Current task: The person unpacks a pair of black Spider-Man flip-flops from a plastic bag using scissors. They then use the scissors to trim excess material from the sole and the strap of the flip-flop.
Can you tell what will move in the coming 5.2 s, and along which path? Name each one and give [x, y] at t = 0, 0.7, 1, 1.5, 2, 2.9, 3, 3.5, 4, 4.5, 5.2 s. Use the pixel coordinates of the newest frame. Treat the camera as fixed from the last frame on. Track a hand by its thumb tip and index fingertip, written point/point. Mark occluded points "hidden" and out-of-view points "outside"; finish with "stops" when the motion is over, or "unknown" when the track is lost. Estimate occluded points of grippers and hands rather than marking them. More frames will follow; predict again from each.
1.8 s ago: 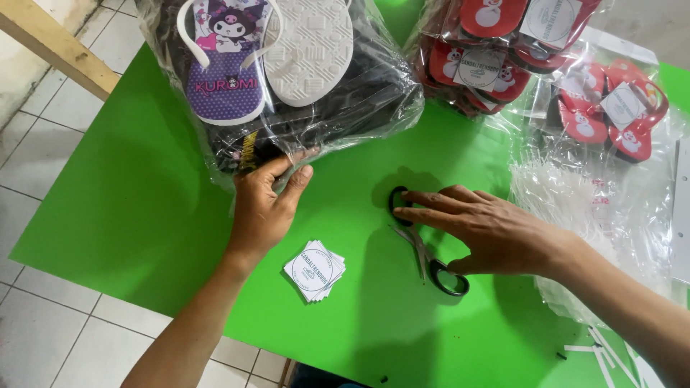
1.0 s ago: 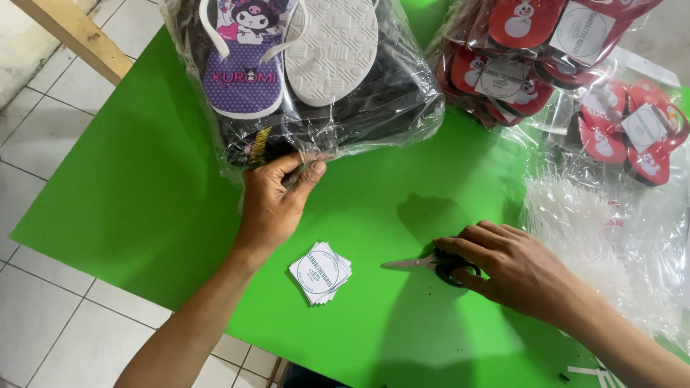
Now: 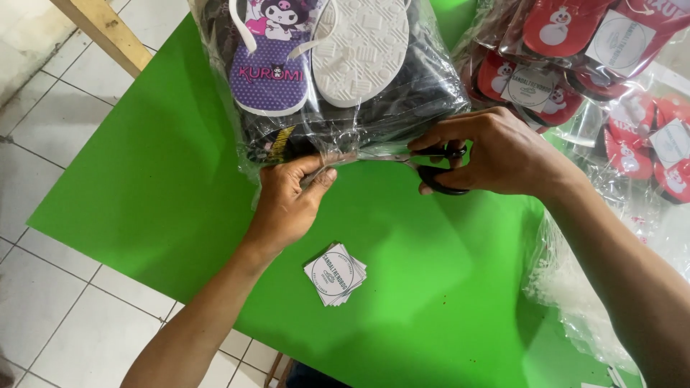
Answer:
black-handled scissors: [415, 162] [413, 154] [411, 154] [395, 159] [385, 161] [401, 176] [417, 192] [441, 240] [443, 245] [448, 251] [448, 251]
clear plastic bag of black, purple and white flip-flops: [329, 81] [326, 82] [326, 82] [326, 81] [326, 82] [327, 84] [327, 83] [330, 91] [333, 97] [336, 98] [342, 106]
left hand: [335, 173]/[344, 157] [334, 173]/[338, 160] [335, 172]/[343, 161] [337, 173]/[344, 167] [343, 175]/[340, 173] [345, 200]/[342, 177] [338, 207]/[340, 181] [325, 214]/[315, 205] [324, 223]/[332, 222] [348, 210]/[353, 205] [307, 250]/[306, 238]
right hand: [432, 180]/[412, 147] [431, 165]/[407, 142] [429, 167]/[403, 142] [410, 173]/[387, 147] [402, 173]/[379, 150] [421, 190]/[392, 159] [434, 208]/[413, 177] [451, 256]/[442, 226] [461, 267]/[443, 234] [418, 177]/[400, 166] [458, 203]/[462, 203]

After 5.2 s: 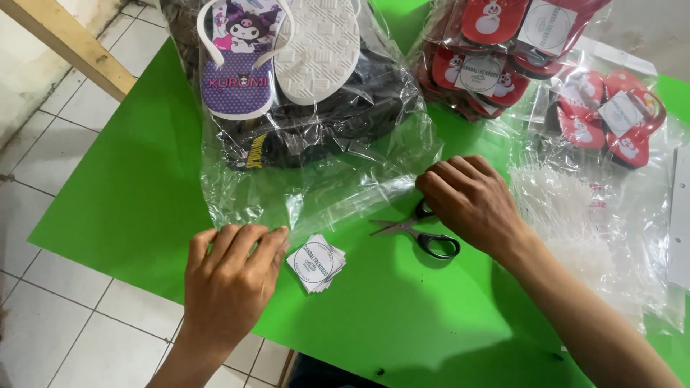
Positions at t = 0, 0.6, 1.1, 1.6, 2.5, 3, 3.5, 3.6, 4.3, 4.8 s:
clear plastic bag of black, purple and white flip-flops: [300, 106] [302, 115] [302, 115] [308, 118] [304, 108] [306, 102] [297, 108] [299, 107] [298, 82] [298, 56]
black Spider-Man flip-flop: hidden hidden hidden hidden hidden hidden hidden hidden [630, 83] [545, 59]
black Spider-Man flip-flop: hidden hidden hidden hidden hidden hidden [298, 185] [307, 196] [486, 142] [492, 155]
left hand: [282, 242]/[279, 230] [253, 272]/[255, 258] [221, 273]/[227, 264] [262, 314]/[249, 307] [352, 210]/[333, 224] [313, 145]/[303, 153] [211, 154]/[211, 123] [220, 163]/[207, 110] [249, 105]/[219, 62] [212, 38]/[211, 3]
right hand: [420, 186]/[423, 185] [440, 218]/[436, 211] [455, 208]/[452, 201] [453, 205]/[473, 202] [364, 213]/[379, 177] [360, 215]/[346, 202] [372, 160]/[341, 141] [367, 170]/[353, 150] [463, 172]/[478, 156] [499, 162]/[512, 128]

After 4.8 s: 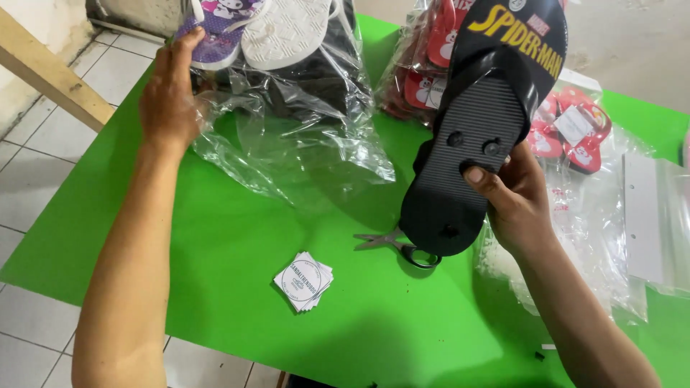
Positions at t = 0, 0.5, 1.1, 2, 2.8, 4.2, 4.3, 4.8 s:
clear plastic bag of black, purple and white flip-flops: [278, 81] [280, 70] [256, 61] [253, 75] [251, 84] stops
black Spider-Man flip-flop: [501, 81] [495, 94] [442, 123] [425, 152] [389, 199] [366, 223] stops
black Spider-Man flip-flop: [464, 167] [486, 175] [469, 201] [460, 212] [440, 228] [431, 172] [428, 174] [413, 155]
left hand: [194, 66]/[193, 33] [215, 23]/outside [297, 151]/[297, 131] [314, 166]/[325, 161] [366, 180]/[359, 169] [350, 170]/[352, 181] [348, 170]/[351, 181] [341, 169]/[352, 185]
right hand: [470, 173]/[479, 142] [474, 190]/[484, 152] [445, 202]/[444, 156] [448, 217]/[441, 175] [431, 261]/[440, 201] [454, 164]/[440, 150] [445, 167]/[430, 147] [429, 209]/[423, 182]

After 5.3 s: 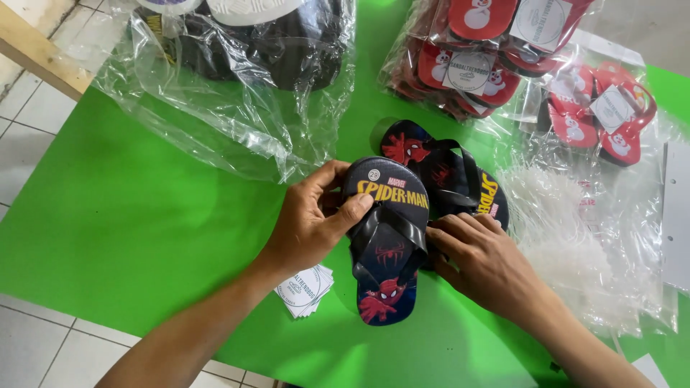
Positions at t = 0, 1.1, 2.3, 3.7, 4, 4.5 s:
black Spider-Man flip-flop: [386, 239] [394, 281] [421, 239] [387, 159] [416, 185] [429, 240]
left hand: [366, 202]/[365, 191] [401, 234]/[402, 211] [411, 251]/[415, 202] [371, 208]/[367, 156] [388, 231]/[392, 185] [386, 216]/[406, 193]
right hand: [427, 261]/[422, 235] [452, 211]/[445, 159] [457, 167]/[438, 178] [399, 317]/[370, 279] [475, 172]/[491, 131] [470, 164]/[445, 138]

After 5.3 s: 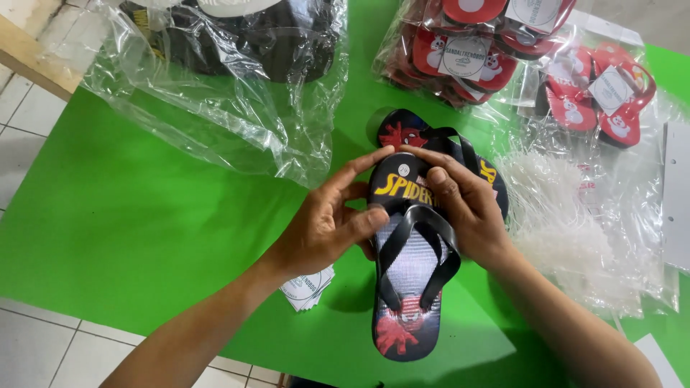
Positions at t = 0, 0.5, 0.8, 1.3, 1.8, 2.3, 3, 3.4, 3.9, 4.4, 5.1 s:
black Spider-Man flip-flop: [410, 254] [392, 210] [364, 218] [377, 223] [389, 220] [395, 251] [406, 257] [403, 259] [399, 257] [396, 252] [380, 226]
left hand: [380, 217]/[388, 152] [353, 188]/[347, 120] [336, 173]/[323, 129] [280, 164]/[329, 161] [347, 186]/[344, 210] [370, 203]/[380, 217] [368, 210]/[384, 154] [360, 210]/[380, 192] [357, 208]/[379, 191] [354, 207]/[378, 187] [336, 191]/[360, 169]
right hand: [434, 173]/[405, 149] [471, 149]/[442, 172] [413, 260]/[374, 180] [408, 231]/[388, 181] [418, 204]/[402, 166] [399, 214]/[384, 197] [400, 192]/[404, 192] [400, 197]/[395, 198] [393, 219]/[370, 200] [393, 206]/[385, 203] [419, 257]/[410, 257]

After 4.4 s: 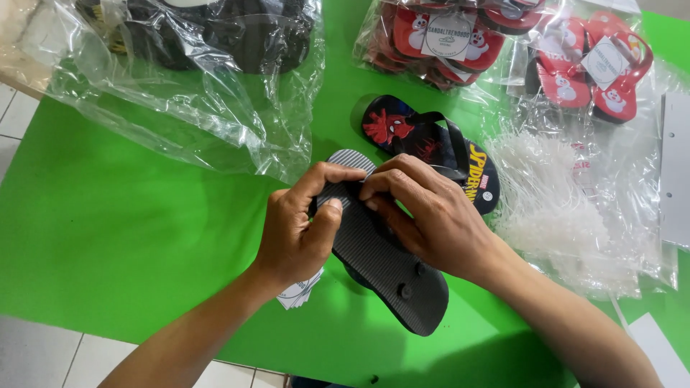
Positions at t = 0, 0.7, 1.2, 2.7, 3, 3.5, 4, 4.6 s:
black-handled scissors: hidden hidden hidden [466, 202] [425, 230] stops
black Spider-Man flip-flop: [381, 246] [363, 220] [372, 220] [361, 215] [381, 230] [379, 235] stops
left hand: [335, 201]/[360, 179] [316, 186]/[340, 162] [314, 197]/[338, 158] [331, 182]/[333, 165] [364, 208]/[361, 191] [368, 213]/[368, 196] stops
right hand: [375, 199]/[367, 196] [401, 251]/[393, 251] [413, 253]/[409, 245] [476, 229]/[463, 183] [412, 243]/[433, 212] [440, 231]/[429, 206] [433, 226]/[424, 203] [435, 228]/[426, 210]

